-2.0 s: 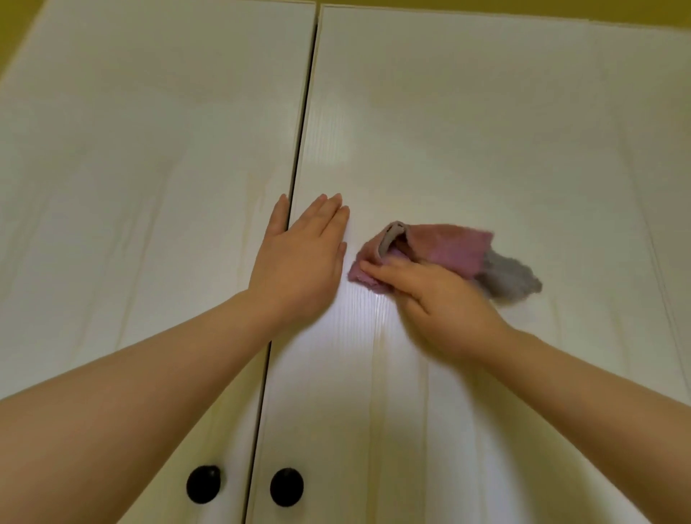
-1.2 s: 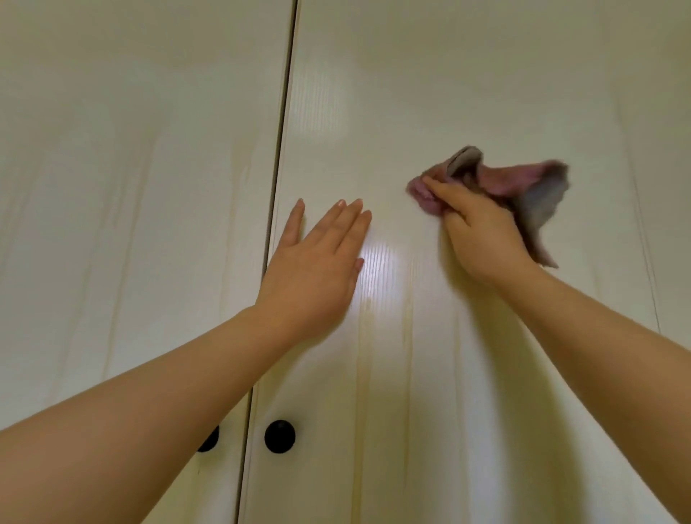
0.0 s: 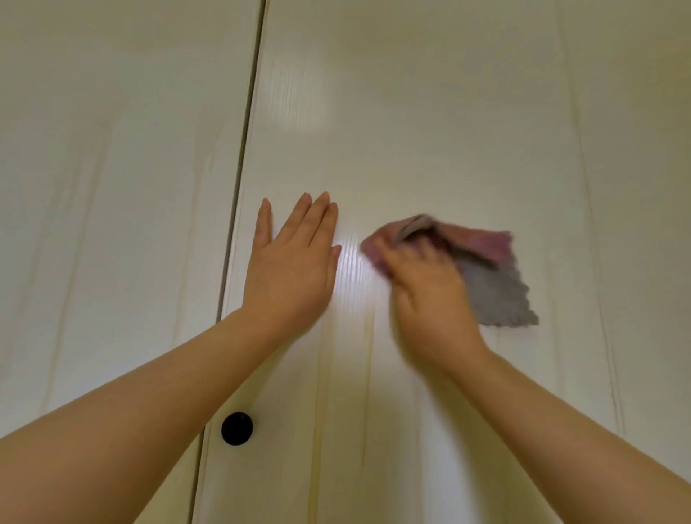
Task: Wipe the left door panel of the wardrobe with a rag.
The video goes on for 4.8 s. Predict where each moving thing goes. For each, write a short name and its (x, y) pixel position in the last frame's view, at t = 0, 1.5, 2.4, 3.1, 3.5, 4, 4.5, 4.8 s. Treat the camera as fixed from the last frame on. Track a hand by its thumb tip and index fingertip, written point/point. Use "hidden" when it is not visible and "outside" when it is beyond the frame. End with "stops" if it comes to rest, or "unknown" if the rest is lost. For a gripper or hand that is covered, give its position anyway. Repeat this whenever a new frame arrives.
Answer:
pink and gray rag: (459, 261) (596, 310) (623, 419) (582, 402) (550, 356) (522, 319) (468, 321) (463, 313)
left hand: (337, 232)/(331, 187) (432, 265)/(435, 218) (488, 340)/(468, 290) (463, 351)/(463, 301) (428, 349)/(434, 308) (331, 356)/(325, 311) (314, 355)/(294, 305) (316, 354)/(295, 305)
right hand: (405, 274)/(379, 231) (545, 312)/(522, 271) (581, 426)/(542, 376) (531, 414)/(493, 357) (502, 360)/(470, 321) (470, 311)/(445, 272) (426, 343)/(392, 305) (417, 337)/(387, 296)

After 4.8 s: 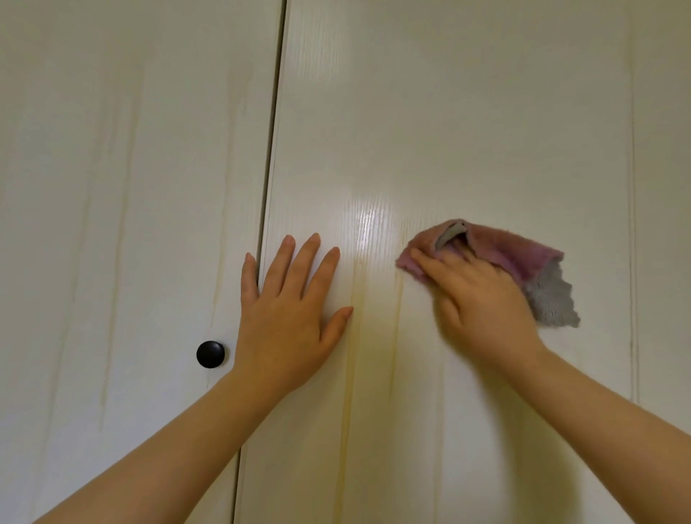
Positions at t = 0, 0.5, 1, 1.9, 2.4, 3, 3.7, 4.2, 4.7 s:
pink and gray rag: (491, 261) (503, 253) (442, 288) (418, 289) (420, 239) (416, 343) (453, 383) (476, 315) (488, 343)
left hand: (348, 296)/(326, 252) (344, 299)/(325, 252) (347, 296)/(326, 250) (312, 294)/(312, 253) (293, 298)/(298, 247) (297, 298)/(303, 255) (303, 313)/(309, 271) (340, 316)/(345, 274) (340, 313)/(342, 274)
right hand: (444, 283)/(415, 245) (441, 256)/(428, 221) (379, 317)/(360, 289) (355, 299)/(334, 284) (350, 229)/(339, 208) (338, 354)/(331, 364) (366, 384)/(389, 401) (429, 310)/(401, 295) (434, 335)/(416, 308)

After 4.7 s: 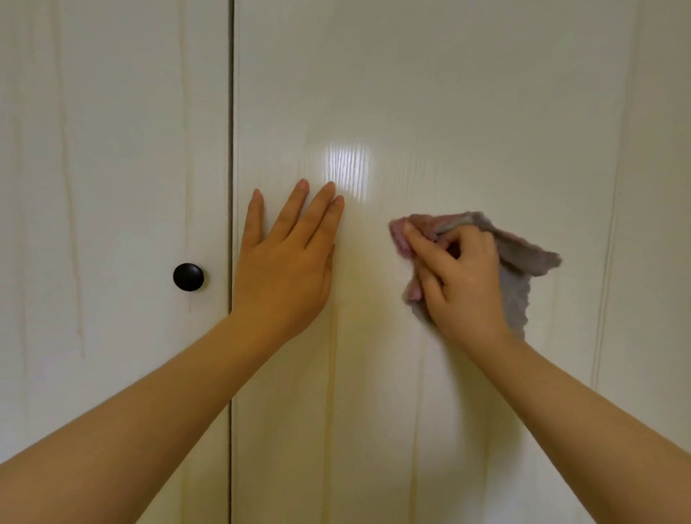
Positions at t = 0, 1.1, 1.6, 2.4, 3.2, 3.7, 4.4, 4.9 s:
pink and gray rag: (475, 259) (601, 221) (613, 279) (613, 312) (585, 405) (541, 453) (498, 330) (466, 434)
left hand: (326, 234)/(326, 195) (391, 254)/(379, 214) (483, 255)/(466, 218) (483, 308)/(477, 264) (471, 360)/(464, 314) (434, 369)/(429, 322) (390, 370)/(377, 323) (325, 373)/(315, 324)
right hand: (422, 254)/(404, 230) (533, 209)/(516, 198) (553, 266)/(534, 257) (567, 291)/(547, 265) (547, 385)/(525, 368) (496, 443)/(473, 417) (454, 314)/(436, 292) (402, 420)/(390, 416)

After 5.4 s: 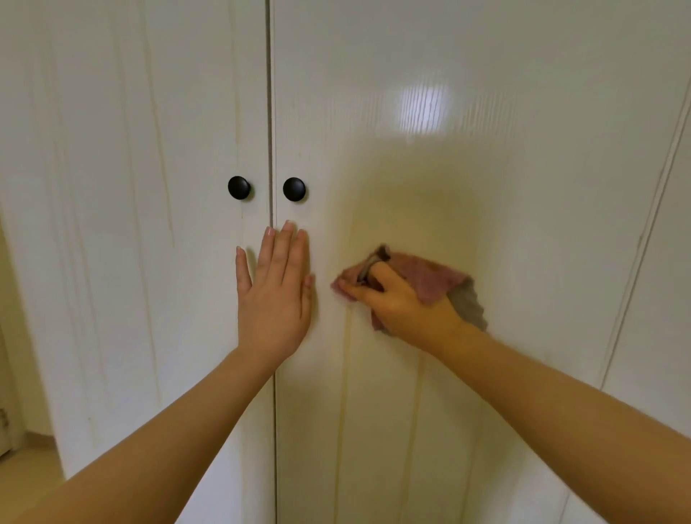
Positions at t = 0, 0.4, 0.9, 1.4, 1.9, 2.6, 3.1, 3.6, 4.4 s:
pink and gray rag: (415, 290) (395, 299) (395, 211) (482, 250) (553, 347) (599, 336) (559, 464) (564, 463) (636, 521)
left hand: (303, 269)/(294, 227) (289, 267)/(283, 226) (267, 269)/(262, 229) (313, 278)/(311, 235) (393, 299)/(395, 255) (469, 328)/(470, 287) (525, 371)/(536, 332) (573, 415)/(555, 412) (556, 430)/(587, 432)
right hand: (334, 300)/(355, 306) (332, 309)/(333, 311) (322, 211)/(342, 214) (428, 247)/(410, 215) (487, 340)/(513, 354) (576, 314)/(564, 299) (585, 397)/(575, 379) (633, 395)/(621, 400) (620, 454)/(633, 459)

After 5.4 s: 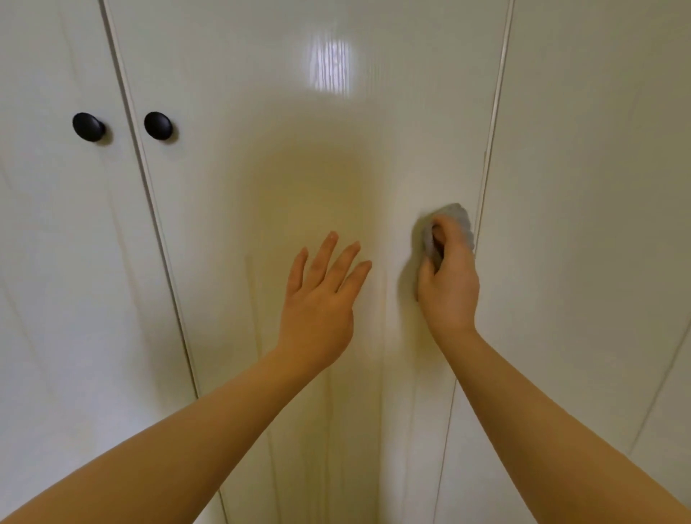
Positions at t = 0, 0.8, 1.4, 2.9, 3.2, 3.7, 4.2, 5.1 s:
pink and gray rag: (447, 238) (440, 289) (410, 282) (323, 262) (296, 327) (278, 236) (286, 214) (299, 308)
left hand: (333, 288)/(357, 263) (349, 298)/(350, 256) (330, 296)/(328, 252) (223, 293)/(211, 254) (210, 309)/(194, 270) (206, 309)/(194, 273) (211, 329)/(196, 287) (214, 381)/(214, 336)
right hand: (433, 243)/(430, 218) (409, 298)/(419, 266) (390, 302)/(388, 261) (308, 284)/(296, 246) (283, 345)/(259, 323) (264, 269)/(245, 236) (271, 246)/(254, 211) (294, 336)/(269, 308)

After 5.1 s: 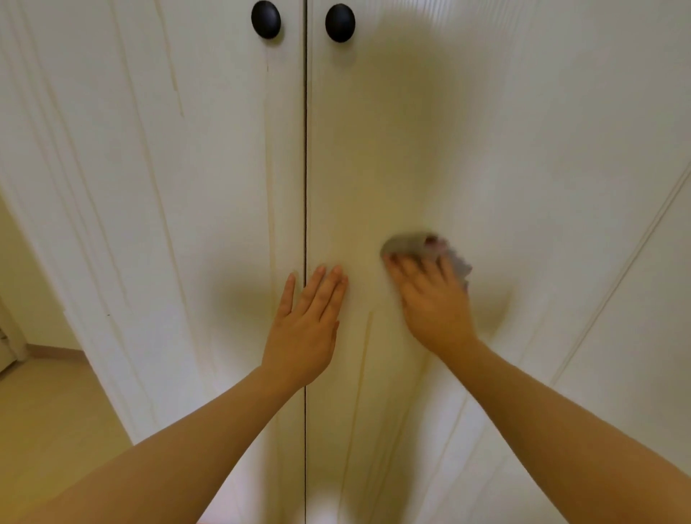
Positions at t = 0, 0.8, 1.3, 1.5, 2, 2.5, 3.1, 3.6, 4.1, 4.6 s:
pink and gray rag: (426, 257) (550, 284) (561, 359) (618, 317) (562, 340) (531, 352) (506, 329) (446, 366) (396, 279) (381, 313)
left hand: (334, 314)/(339, 271) (430, 299)/(447, 261) (451, 308)/(479, 275) (449, 307)/(478, 274) (431, 312)/(465, 279) (440, 314)/(474, 284) (401, 311)/(424, 275) (352, 322)/(371, 285) (327, 338)/(335, 298) (312, 340)/(324, 300)
right hand: (415, 285)/(394, 253) (527, 306)/(531, 268) (526, 377)/(542, 345) (576, 327)/(600, 298) (540, 361)/(544, 325) (504, 377)/(512, 334) (483, 349)/(485, 310) (431, 394)/(420, 353) (377, 306)/(365, 268) (370, 341)/(350, 315)

